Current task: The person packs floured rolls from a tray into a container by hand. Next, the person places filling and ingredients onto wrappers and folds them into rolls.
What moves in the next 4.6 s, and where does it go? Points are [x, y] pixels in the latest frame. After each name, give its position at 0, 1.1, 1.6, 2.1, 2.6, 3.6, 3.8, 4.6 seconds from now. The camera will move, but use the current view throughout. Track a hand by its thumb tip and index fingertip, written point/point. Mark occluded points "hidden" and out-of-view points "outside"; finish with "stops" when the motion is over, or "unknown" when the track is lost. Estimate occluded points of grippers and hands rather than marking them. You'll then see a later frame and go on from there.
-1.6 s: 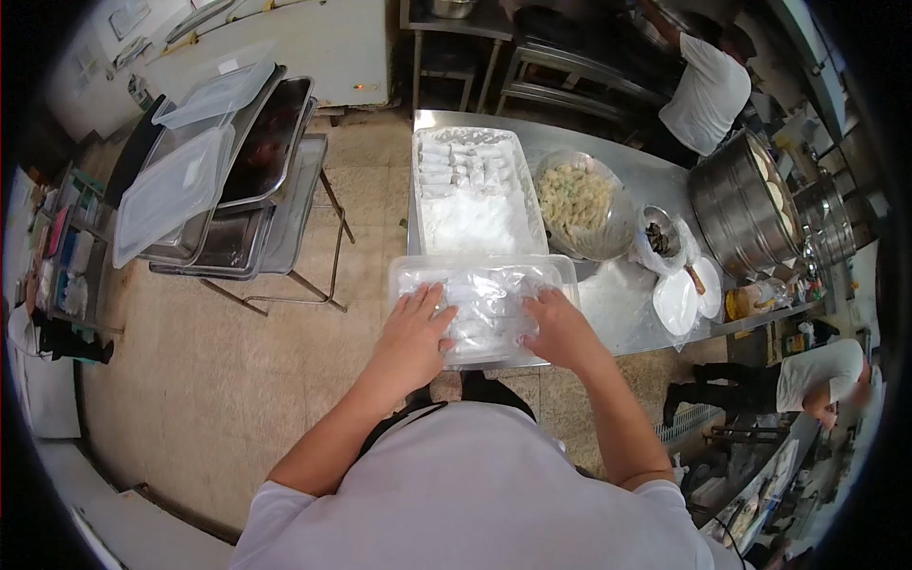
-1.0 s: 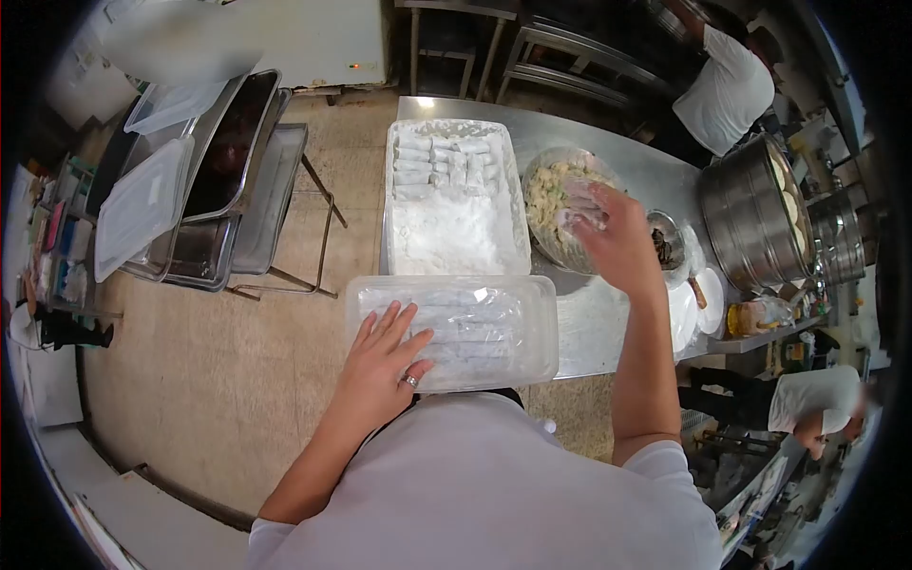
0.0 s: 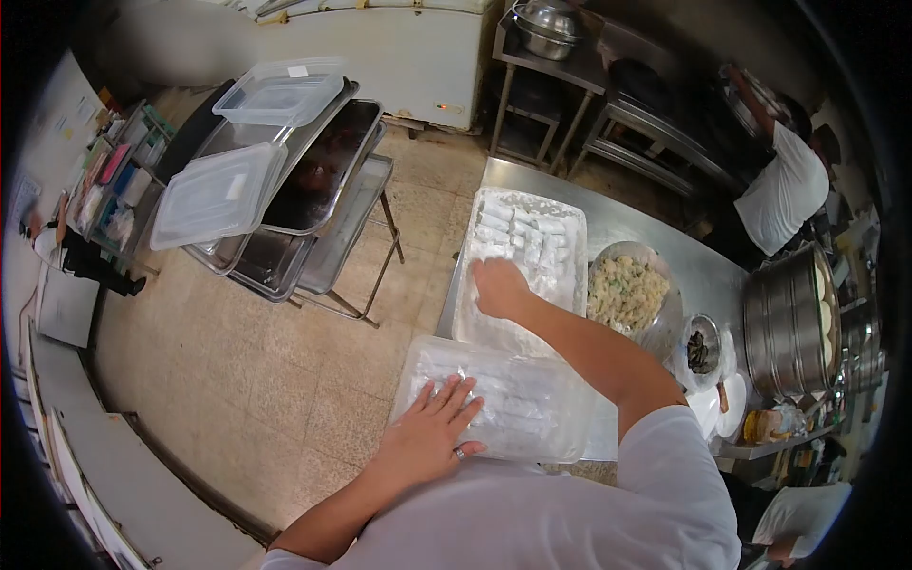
bunch of floured rolls: [484, 266] [529, 306] [499, 304] [523, 302] [491, 299] [448, 369] [442, 375] [440, 372]
right hand: [486, 301]/[482, 273] [523, 325]/[529, 317] [494, 326]/[504, 317] [526, 312]/[519, 302] [485, 313]/[493, 298] [463, 373]/[473, 348] [450, 391]/[473, 357] [455, 388]/[466, 357]

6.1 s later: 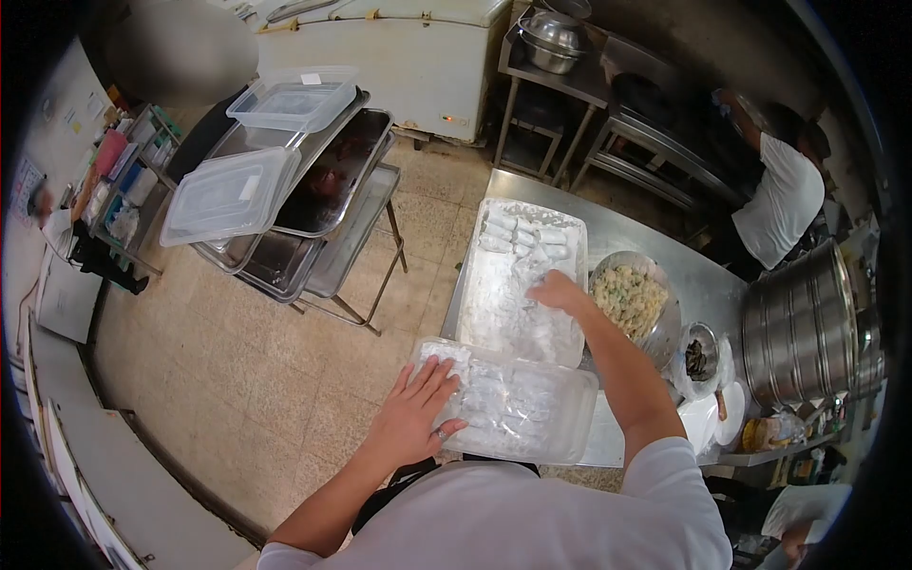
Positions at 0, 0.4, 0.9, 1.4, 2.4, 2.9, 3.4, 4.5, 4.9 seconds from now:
bunch of floured rolls: [533, 279] [524, 282] [539, 310] [505, 316] [522, 300] [525, 311] [532, 364] [440, 402] [442, 393]
right hand: [531, 294]/[542, 289] [515, 297]/[517, 288] [545, 315]/[540, 310] [503, 327]/[513, 308] [519, 308]/[532, 298] [528, 325]/[521, 304] [530, 371]/[524, 352] [438, 424]/[460, 389] [494, 380]/[514, 346]

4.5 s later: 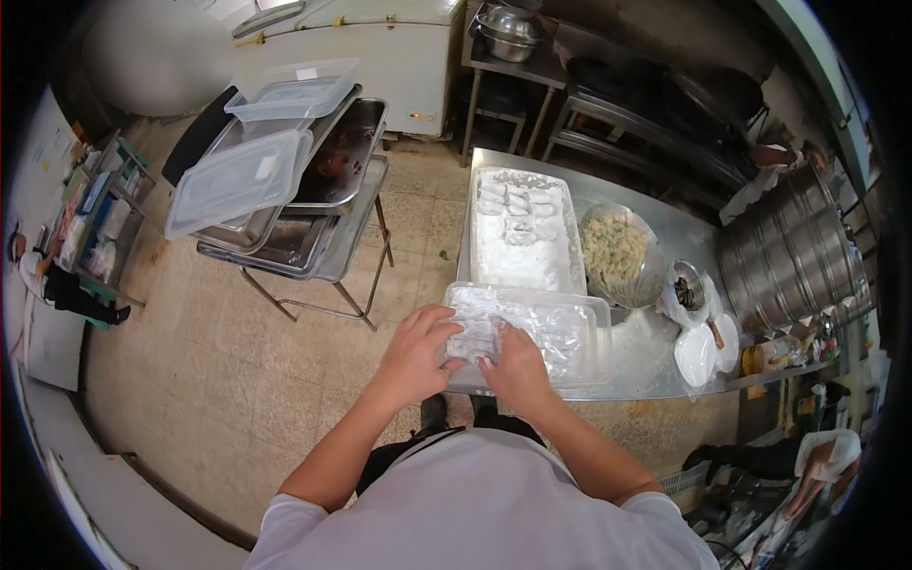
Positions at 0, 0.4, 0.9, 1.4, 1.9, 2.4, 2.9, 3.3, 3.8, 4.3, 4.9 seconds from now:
bunch of floured rolls: [520, 232] [520, 232] [515, 240] [514, 242] [513, 246] [530, 245] [487, 362] [482, 361] [479, 361] hidden hidden
left hand: [458, 362]/[461, 331] [464, 359]/[473, 335] [468, 352]/[472, 335] [467, 351]/[472, 334] [468, 351]/[470, 333] [457, 352]/[463, 341] [456, 349]/[456, 342] [457, 352]/[458, 344] [471, 355]/[469, 322] [492, 344]/[477, 300] [491, 346]/[478, 302]
right hand: [479, 361]/[495, 321] [526, 305]/[535, 274] [510, 262]/[513, 250] [514, 260]/[512, 251] [514, 258]/[511, 247] [538, 251]/[537, 241] [504, 366]/[502, 350] [496, 371]/[500, 351] [516, 323]/[522, 302] [504, 278]/[488, 279] [483, 228]/[481, 211]

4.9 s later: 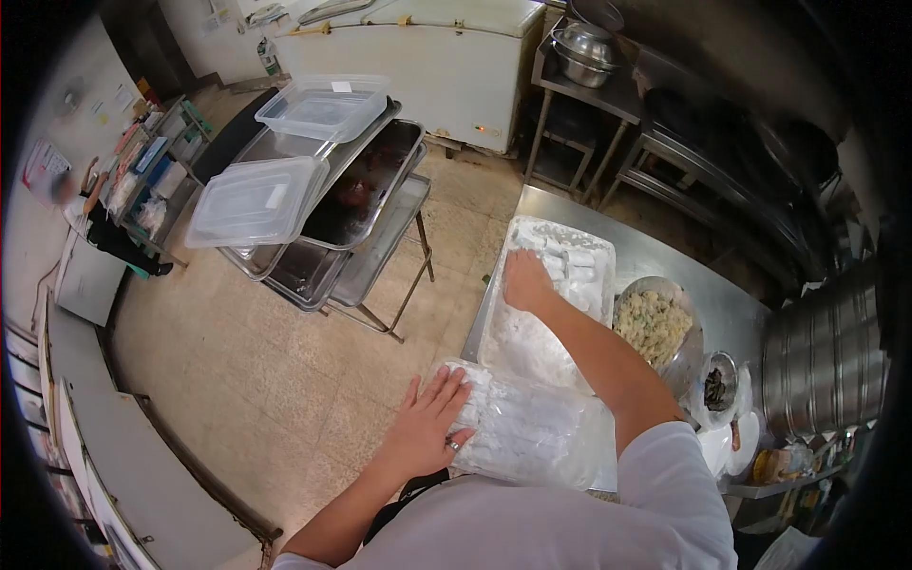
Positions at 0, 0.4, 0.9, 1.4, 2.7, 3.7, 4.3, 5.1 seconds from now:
bunch of floured rolls: [522, 258] [536, 308] [549, 328] [540, 352] [539, 331] [518, 406] [514, 402] [518, 398]
left hand: [469, 433]/[467, 386] [468, 433]/[467, 388] [467, 434]/[468, 389] [467, 434]/[466, 390] [467, 433]/[468, 389] [478, 444]/[477, 392] [482, 436]/[486, 394] [497, 408]/[502, 395]
right hand: [511, 284]/[513, 265] [529, 322]/[532, 306] [542, 341]/[550, 328] [542, 375]/[546, 348] [534, 336]/[546, 319] [527, 427]/[549, 402] [512, 421]/[536, 396] [550, 325]/[550, 319]

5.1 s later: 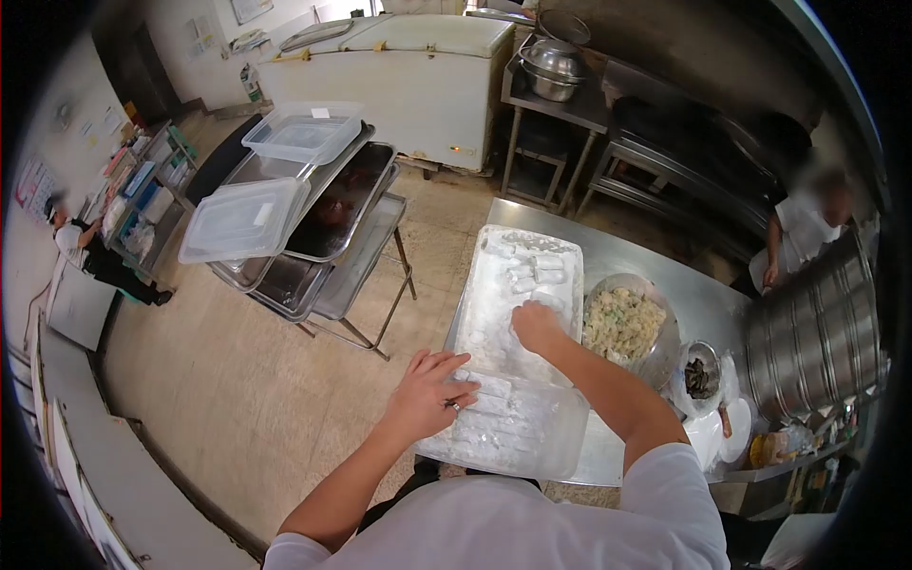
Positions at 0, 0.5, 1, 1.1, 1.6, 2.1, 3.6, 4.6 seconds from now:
bunch of floured rolls: [523, 309] [538, 313] [535, 320] [538, 316] [518, 317] [536, 319] [482, 432] hidden
right hand: [522, 326]/[523, 321] [537, 320]/[540, 313] [538, 331]/[532, 318] [543, 325]/[534, 311] [511, 321]/[525, 308] [536, 328]/[529, 307] [483, 452]/[497, 431] [520, 299]/[520, 285]

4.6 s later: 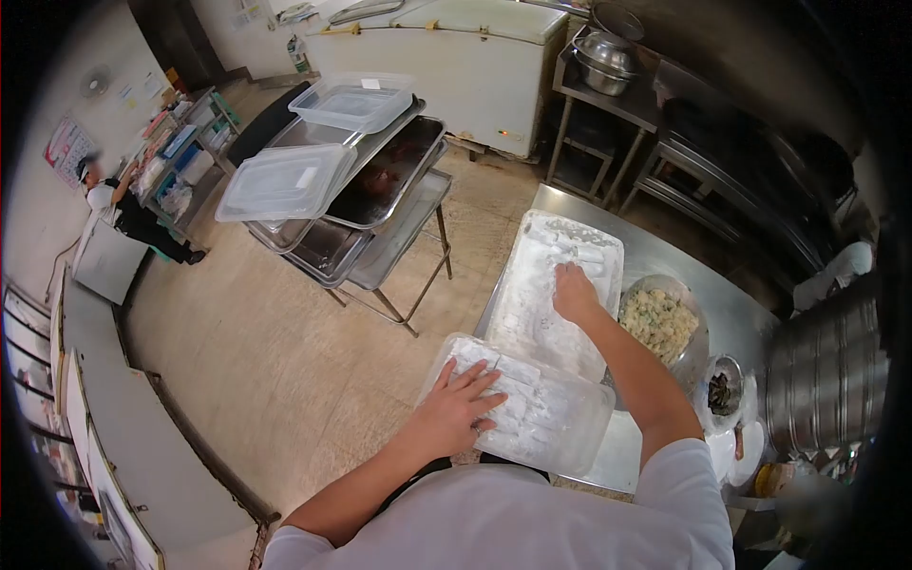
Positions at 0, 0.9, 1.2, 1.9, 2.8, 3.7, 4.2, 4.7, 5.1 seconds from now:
bunch of floured rolls: [563, 272] [556, 316] [564, 302] [576, 329] [515, 436] hidden hidden hidden hidden
bunch of floured rolls: hidden hidden hidden hidden [578, 266] [578, 266] [597, 253] [575, 277] [543, 306]
left hand: [492, 425]/[504, 398] [490, 426]/[502, 398] [490, 426]/[502, 397] [488, 424]/[501, 398] [469, 405]/[480, 390] [513, 430]/[515, 380] [517, 427]/[505, 374] [518, 423]/[506, 377] [515, 425]/[508, 390]
right hand: [558, 288]/[559, 274] [559, 329]/[563, 314] [561, 314]/[562, 300] [577, 331]/[576, 322] [519, 451]/[531, 434] [575, 373]/[583, 359] [585, 275]/[586, 260] [571, 288]/[578, 282] [538, 310]/[543, 305]

